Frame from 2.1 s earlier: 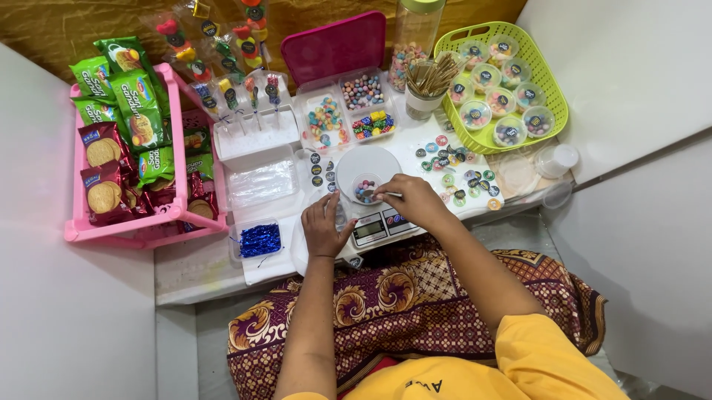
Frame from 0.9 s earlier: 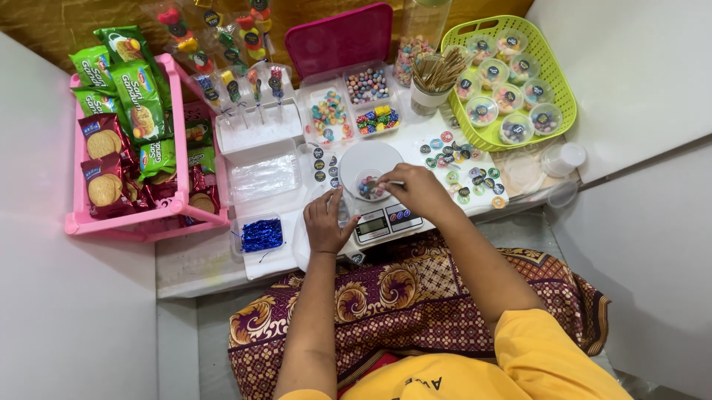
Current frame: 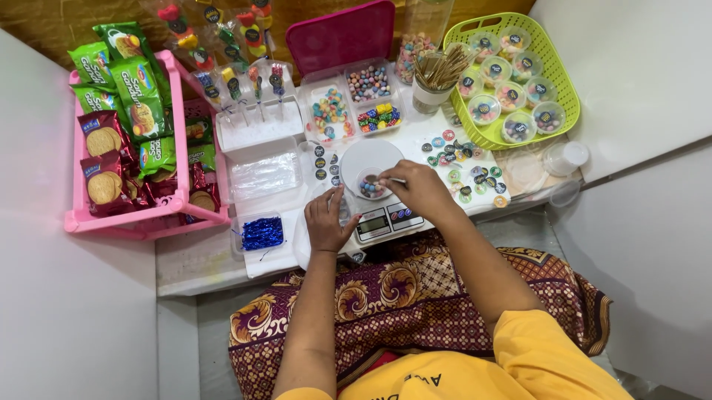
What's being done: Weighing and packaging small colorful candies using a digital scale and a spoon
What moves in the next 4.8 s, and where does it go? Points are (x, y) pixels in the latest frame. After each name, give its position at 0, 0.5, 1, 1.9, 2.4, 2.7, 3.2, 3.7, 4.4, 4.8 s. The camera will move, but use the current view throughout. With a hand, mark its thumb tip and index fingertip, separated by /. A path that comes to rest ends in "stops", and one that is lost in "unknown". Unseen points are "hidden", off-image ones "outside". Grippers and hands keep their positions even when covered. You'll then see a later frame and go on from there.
small metal spoon: (385, 180) (379, 183) (386, 185) (388, 186) (402, 138) (390, 88) (388, 76) (392, 87) (406, 102) (401, 161)
right hand: (386, 183)/(381, 178) (380, 184)/(376, 179) (385, 188)/(382, 183) (387, 188)/(383, 184) (400, 138)/(399, 138) (390, 88)/(388, 85) (387, 73)/(385, 76) (397, 85)/(396, 82) (409, 98)/(403, 95) (407, 156)/(401, 155)

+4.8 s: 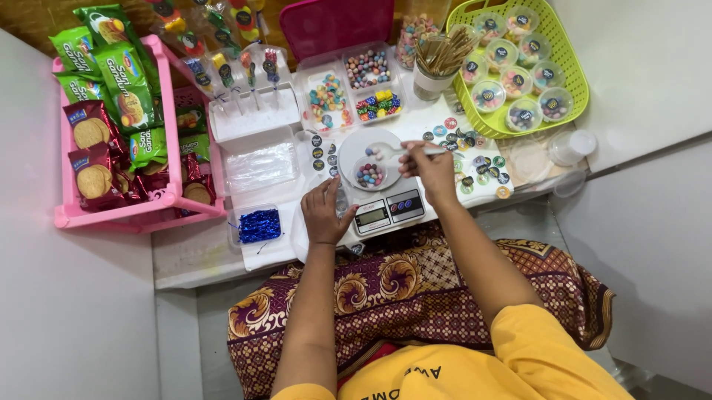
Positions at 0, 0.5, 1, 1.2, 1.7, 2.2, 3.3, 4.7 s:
small metal spoon: (403, 151) (385, 187) (384, 183) (386, 185) (390, 180) (384, 180) (390, 182) (391, 171)
right hand: (410, 146)/(403, 145) (383, 192)/(377, 185) (385, 187)/(379, 182) (388, 189)/(380, 184) (391, 186)/(384, 180) (384, 185)/(377, 180) (392, 189)/(385, 184) (391, 176)/(386, 169)

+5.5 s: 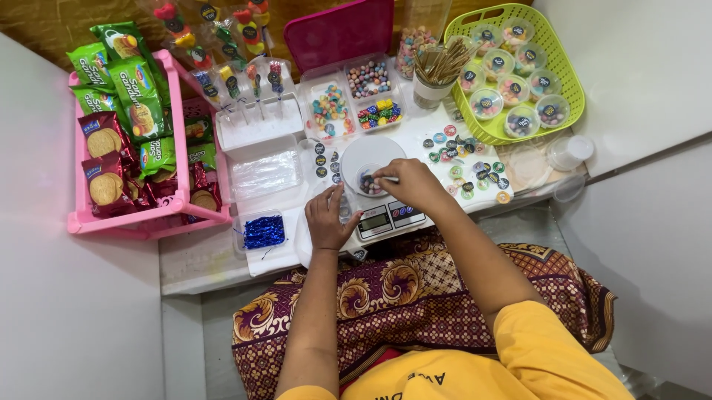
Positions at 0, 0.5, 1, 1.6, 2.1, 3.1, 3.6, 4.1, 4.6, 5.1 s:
small metal spoon: (380, 179) (387, 180) (390, 177) (390, 177) (390, 187) (377, 85) (381, 75) (385, 78) (389, 83) (390, 83)
right hand: (383, 183)/(377, 178) (388, 184)/(383, 179) (386, 180)/(381, 174) (387, 183)/(381, 176) (388, 193)/(383, 188) (374, 90)/(368, 84) (383, 78)/(378, 72) (386, 77)/(383, 75) (383, 82)/(381, 79) (394, 83)/(390, 79)

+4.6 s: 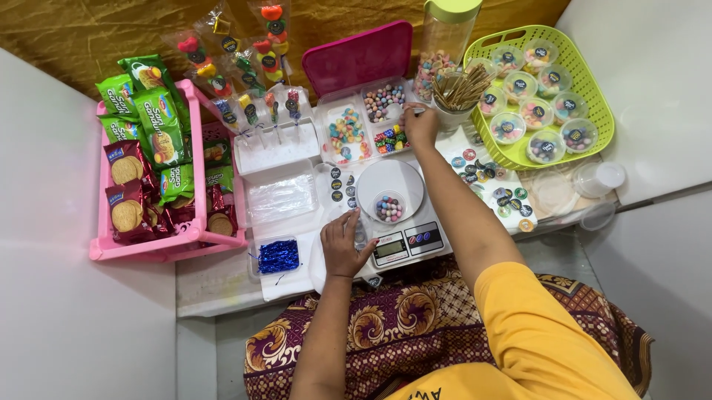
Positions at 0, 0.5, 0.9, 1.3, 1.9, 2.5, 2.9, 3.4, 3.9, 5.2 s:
small metal spoon: (407, 111) (409, 111) (408, 114) (417, 130) (422, 200) (411, 220) (414, 221) (409, 230) (416, 223) (409, 215)
right hand: (402, 110)/(400, 107) (413, 111)/(409, 108) (416, 111)/(411, 107) (423, 128)/(416, 124) (424, 200)/(420, 195) (409, 221)/(402, 215) (410, 225)/(403, 218) (406, 233)/(400, 227) (412, 227)/(405, 221) (407, 219)/(403, 215)

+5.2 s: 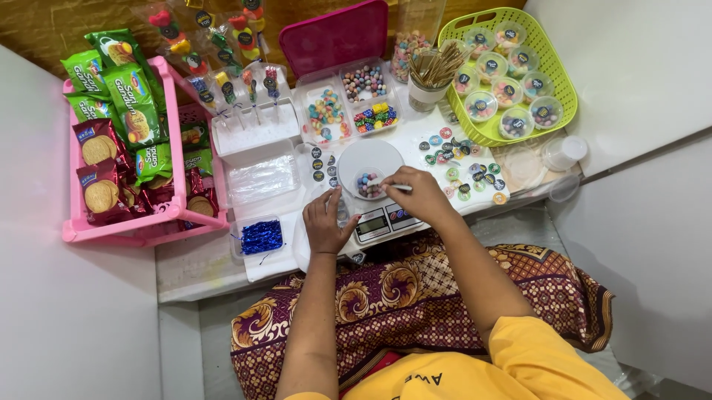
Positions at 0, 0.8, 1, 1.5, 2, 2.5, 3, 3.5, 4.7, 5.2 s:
small metal spoon: (389, 184) (392, 185) (388, 188) (389, 184) (390, 191) (385, 189) (391, 182) (390, 185) (377, 84) (381, 88)
right hand: (388, 188)/(383, 185) (387, 186)/(382, 181) (386, 190)/(382, 186) (383, 186)/(378, 182) (389, 193)/(384, 189) (383, 193)/(380, 189) (384, 183)/(381, 179) (387, 188)/(382, 183) (372, 81)/(369, 81) (389, 86)/(382, 83)

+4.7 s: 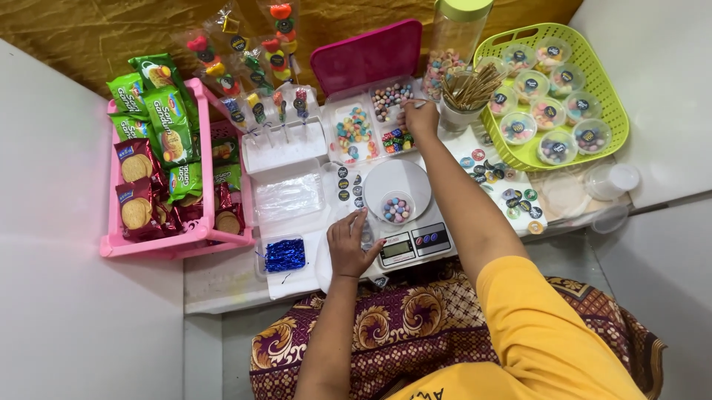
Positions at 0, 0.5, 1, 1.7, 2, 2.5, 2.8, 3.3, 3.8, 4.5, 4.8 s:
small metal spoon: (407, 108) (412, 111) (414, 127) (413, 214) (410, 220) (418, 224) (425, 222) (420, 223) (416, 224) (407, 218) (413, 213)
right hand: (403, 105)/(399, 105) (420, 110)/(412, 107) (430, 126)/(420, 124) (417, 214)/(410, 210) (410, 222)/(406, 218) (414, 226)/(409, 219) (420, 226)/(416, 219) (418, 227)/(413, 221) (416, 230)/(412, 223) (404, 222)/(400, 216) (408, 216)/(403, 210)

